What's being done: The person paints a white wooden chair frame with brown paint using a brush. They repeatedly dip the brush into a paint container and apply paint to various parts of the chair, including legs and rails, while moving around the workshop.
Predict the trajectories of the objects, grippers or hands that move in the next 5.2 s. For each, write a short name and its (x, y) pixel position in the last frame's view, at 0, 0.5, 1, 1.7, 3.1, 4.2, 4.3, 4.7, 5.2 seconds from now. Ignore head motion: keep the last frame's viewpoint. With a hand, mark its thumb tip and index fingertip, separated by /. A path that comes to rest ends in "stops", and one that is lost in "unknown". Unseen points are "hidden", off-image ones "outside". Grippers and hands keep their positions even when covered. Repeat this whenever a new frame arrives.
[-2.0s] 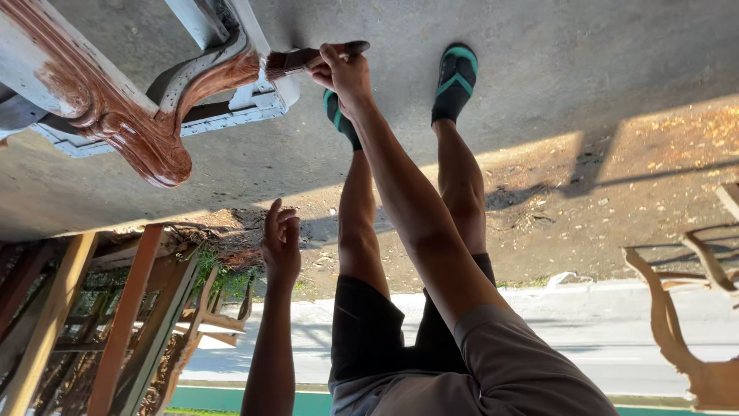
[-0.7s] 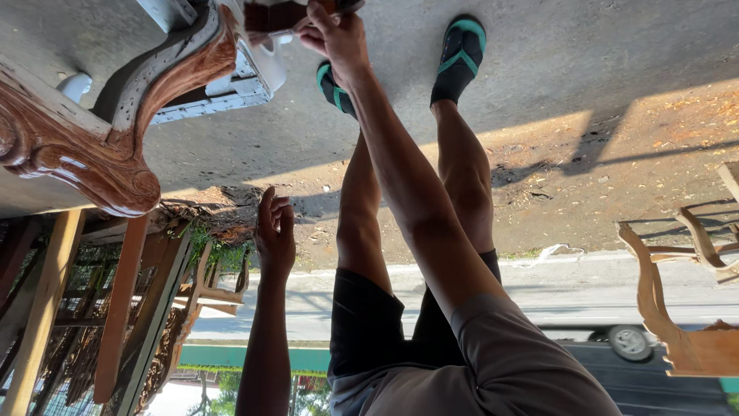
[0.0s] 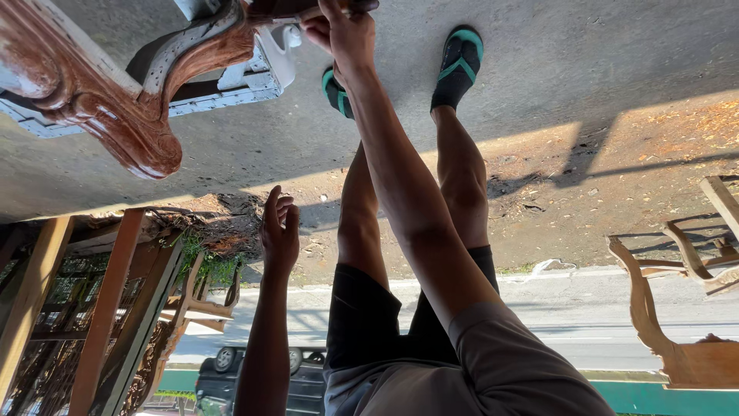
paintbrush with orange handle: (309, 6) (268, 10) (247, 6) outside (129, 138) hidden hidden hidden hidden
left hand: (293, 208)/(279, 190) (290, 223)/(275, 206) (286, 225)/(270, 209) (334, 226)/(308, 204) (356, 294)/(338, 279) (240, 384)/(221, 352) (224, 386)/(205, 354) (215, 377)/(171, 334) (248, 325)/(206, 297)
right hand: (316, 10)/(306, 19) outside unknown

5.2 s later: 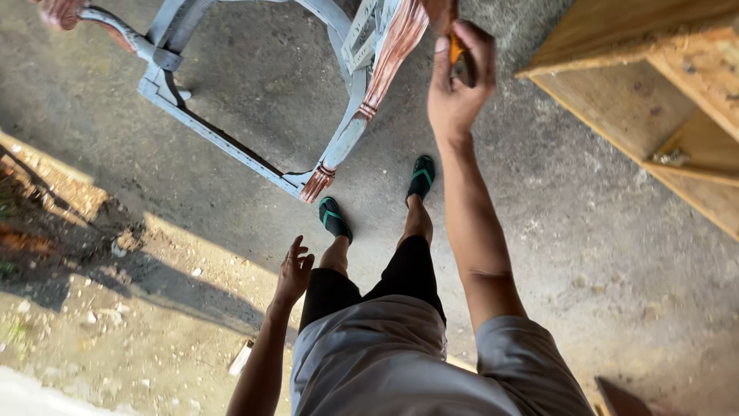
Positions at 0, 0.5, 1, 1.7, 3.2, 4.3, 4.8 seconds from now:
paintbrush with orange handle: (451, 37) (376, 100) (369, 116) (354, 134) (320, 76) (393, 82) (416, 102)
left hand: (309, 257)/(298, 237) (270, 274)/(259, 258) (266, 273)/(255, 256) (238, 274)/(223, 257) (120, 107)/(124, 91) (98, 122)/(96, 103) (122, 217)/(119, 195)
right hand: (444, 50)/(453, 37) (372, 110)/(376, 102) (369, 115)/(374, 108) (351, 147)/(360, 142) (317, 72)/(319, 64) (394, 86)/(400, 87) (410, 170)/(403, 172)

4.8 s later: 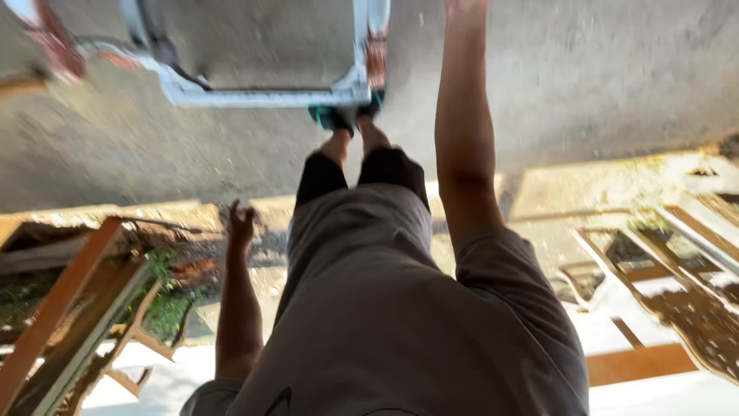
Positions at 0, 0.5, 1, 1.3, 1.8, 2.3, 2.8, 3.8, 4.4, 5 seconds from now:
left hand: (258, 234)/(242, 222) (279, 237)/(264, 228) (374, 216)/(356, 210) (395, 214)/(376, 208) (478, 227)/(457, 229) (511, 169)/(488, 183) (551, 75)/(517, 100) outside outside outside
right hand: outside/(467, 3) outside outside outside outside outside outside unknown

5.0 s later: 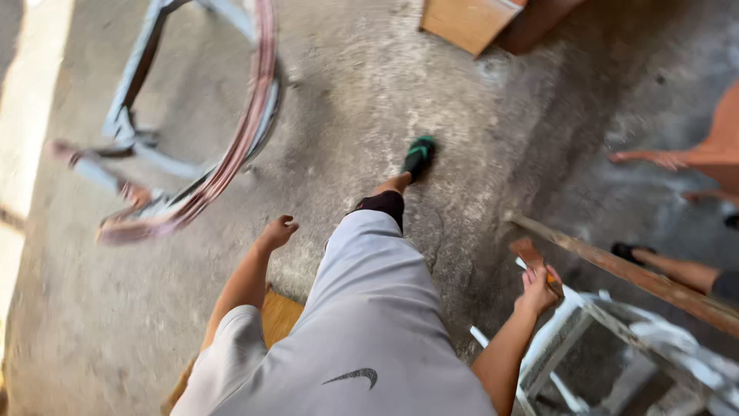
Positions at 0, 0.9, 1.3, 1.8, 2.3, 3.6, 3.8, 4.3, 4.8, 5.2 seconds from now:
paintbrush with orange handle: (538, 266) (686, 207) outside outside outside (732, 316) (729, 320) outside outside outside
dark brown plastic paint container: (690, 284) (690, 284) (690, 284) (690, 284) (690, 284) (690, 284) (682, 289) (722, 288) outside outside
left hand: (300, 223)/(292, 215) (502, 46)/(489, 44) (638, 27)/(619, 23) outside outside/(725, 138) (678, 271)/(675, 263) (672, 272)/(668, 268) (708, 269)/(704, 267) outside outside
right hand: (545, 258)/(550, 258) (694, 210)/(692, 213) outside outside outside (738, 324)/(731, 324) (736, 327)/(728, 328) outside outside outside

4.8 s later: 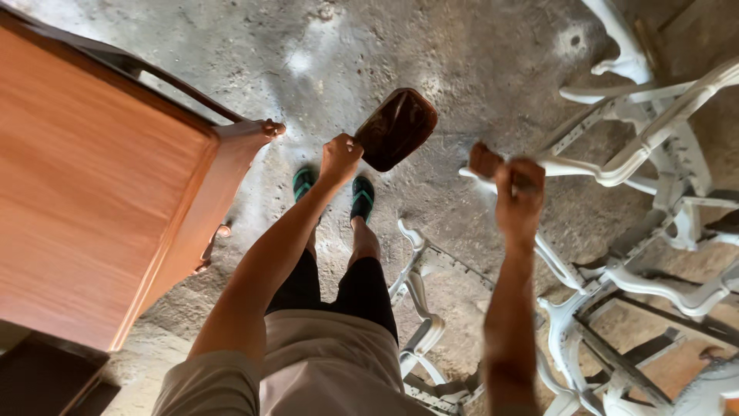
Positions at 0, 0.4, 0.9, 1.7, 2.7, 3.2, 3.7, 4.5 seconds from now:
paintbrush with orange handle: (502, 173) (427, 121) (378, 116) (282, 171) (159, 312) (118, 368) outside outside
dark brown plastic paint container: (396, 128) (365, 152) (334, 175) (278, 249) (181, 381) outside outside outside
left hand: (356, 146)/(354, 145) (342, 167)/(337, 167) (311, 193)/(307, 195) (271, 275)/(274, 275) (192, 397)/(199, 388) outside outside outside
right hand: (495, 173)/(500, 174) (395, 134)/(391, 131) (354, 145)/(356, 140) (280, 201)/(285, 195) (182, 331)/(183, 319) (150, 376)/(149, 367) outside outside

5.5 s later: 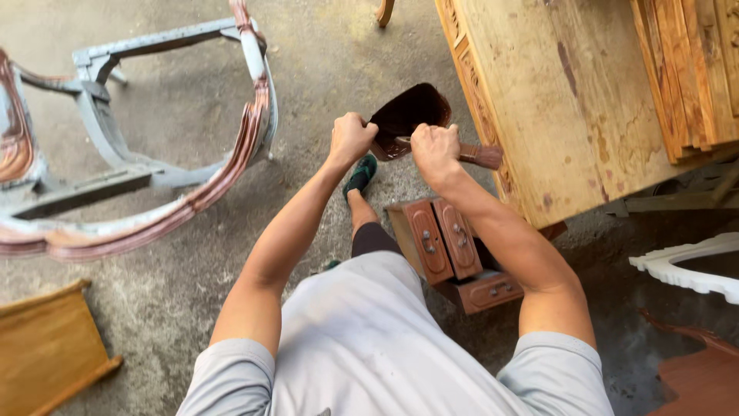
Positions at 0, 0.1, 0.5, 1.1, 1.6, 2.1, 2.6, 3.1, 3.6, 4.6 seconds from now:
paintbrush with orange handle: (455, 150) (457, 128) outside outside outside outside outside outside outside hidden
dark brown plastic paint container: (408, 119) (410, 95) outside outside outside outside outside outside outside hidden
left hand: (369, 126)/(364, 130) (373, 102)/(367, 108) outside outside outside outside outside outside outside (393, 209)/(417, 225)
right hand: (424, 138)/(424, 140) (429, 117)/(429, 120) outside outside outside outside outside outside outside (274, 328)/(275, 331)

